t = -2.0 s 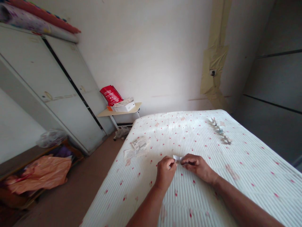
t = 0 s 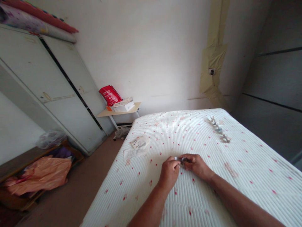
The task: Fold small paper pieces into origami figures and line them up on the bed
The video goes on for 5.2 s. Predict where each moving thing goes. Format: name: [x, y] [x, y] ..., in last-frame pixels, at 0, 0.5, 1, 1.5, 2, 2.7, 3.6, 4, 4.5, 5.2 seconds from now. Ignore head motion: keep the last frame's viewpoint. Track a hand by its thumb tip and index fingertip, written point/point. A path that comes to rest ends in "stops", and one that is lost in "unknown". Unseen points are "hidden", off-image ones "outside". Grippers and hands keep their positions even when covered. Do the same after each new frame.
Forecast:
left hand: [177, 166]/[182, 165] [175, 163]/[181, 163] [174, 162]/[180, 163] [174, 161]/[176, 164] [175, 159]/[177, 163] [173, 164]/[175, 167] [176, 162]/[178, 163] [175, 162]/[179, 163] [174, 163]/[180, 159] [177, 163]/[178, 160]
right hand: [183, 163]/[179, 162] [183, 162]/[183, 158] [182, 163]/[185, 159] [182, 162]/[185, 162] [183, 161]/[184, 162] [182, 164]/[183, 163] [183, 163]/[183, 162] [182, 164]/[182, 162] [182, 164]/[182, 163] [182, 165]/[181, 164]

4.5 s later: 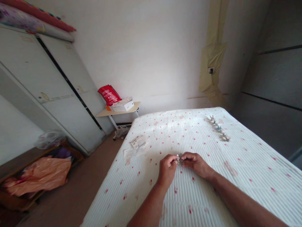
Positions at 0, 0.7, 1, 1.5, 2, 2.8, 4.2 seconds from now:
left hand: [174, 162]/[179, 158] [177, 162]/[177, 159] [178, 163]/[178, 161] [173, 159]/[173, 155] [174, 160]/[177, 155] [174, 160]/[177, 157] [176, 160]/[176, 160]

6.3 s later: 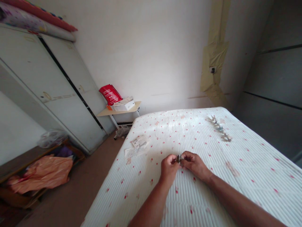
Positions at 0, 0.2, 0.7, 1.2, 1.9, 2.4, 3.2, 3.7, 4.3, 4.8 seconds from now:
left hand: [179, 164]/[180, 163] [179, 165]/[180, 162] [180, 166]/[181, 161] [178, 164]/[181, 161] [177, 160]/[180, 159] [178, 161]/[180, 160] [177, 161]/[178, 167] [177, 161]/[179, 164] [177, 160]/[178, 163] [180, 162]/[179, 154]

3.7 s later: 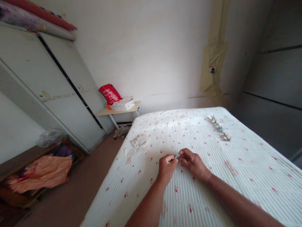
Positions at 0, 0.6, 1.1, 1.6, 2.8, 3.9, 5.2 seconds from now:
left hand: [176, 160]/[178, 164] [177, 159]/[177, 162] [179, 161]/[178, 154] [180, 164]/[175, 148] [178, 161]/[178, 159] [177, 160]/[177, 163] [175, 158]/[177, 160]

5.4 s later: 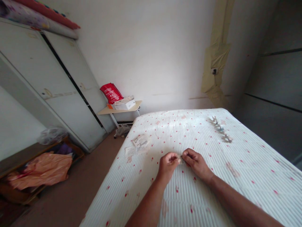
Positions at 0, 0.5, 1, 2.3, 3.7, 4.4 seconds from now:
left hand: [179, 160]/[179, 158] [178, 163]/[180, 159] [177, 164]/[178, 166] [178, 166]/[178, 163] [176, 165]/[178, 162] [175, 167]/[178, 162]
right hand: [183, 155]/[185, 160] [182, 156]/[184, 161] [183, 160]/[182, 161] [182, 164]/[182, 161] [185, 159]/[182, 157] [183, 164]/[182, 158]

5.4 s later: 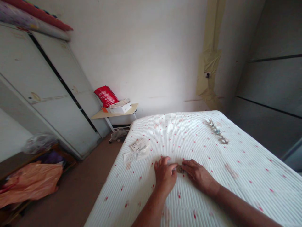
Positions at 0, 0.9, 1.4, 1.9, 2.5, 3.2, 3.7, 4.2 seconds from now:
left hand: [175, 171]/[178, 164] [175, 171]/[177, 168] [175, 168]/[178, 166] [174, 167]/[178, 164] [174, 168]/[177, 161] [174, 171]/[178, 171] [173, 173]/[178, 173] [173, 175]/[179, 175]
right hand: [187, 172]/[180, 169] [182, 170]/[181, 167] [188, 171]/[183, 166] [187, 167]/[183, 165] [185, 174]/[180, 173] [183, 173]/[180, 175] [184, 168]/[182, 173] [184, 168]/[182, 172]

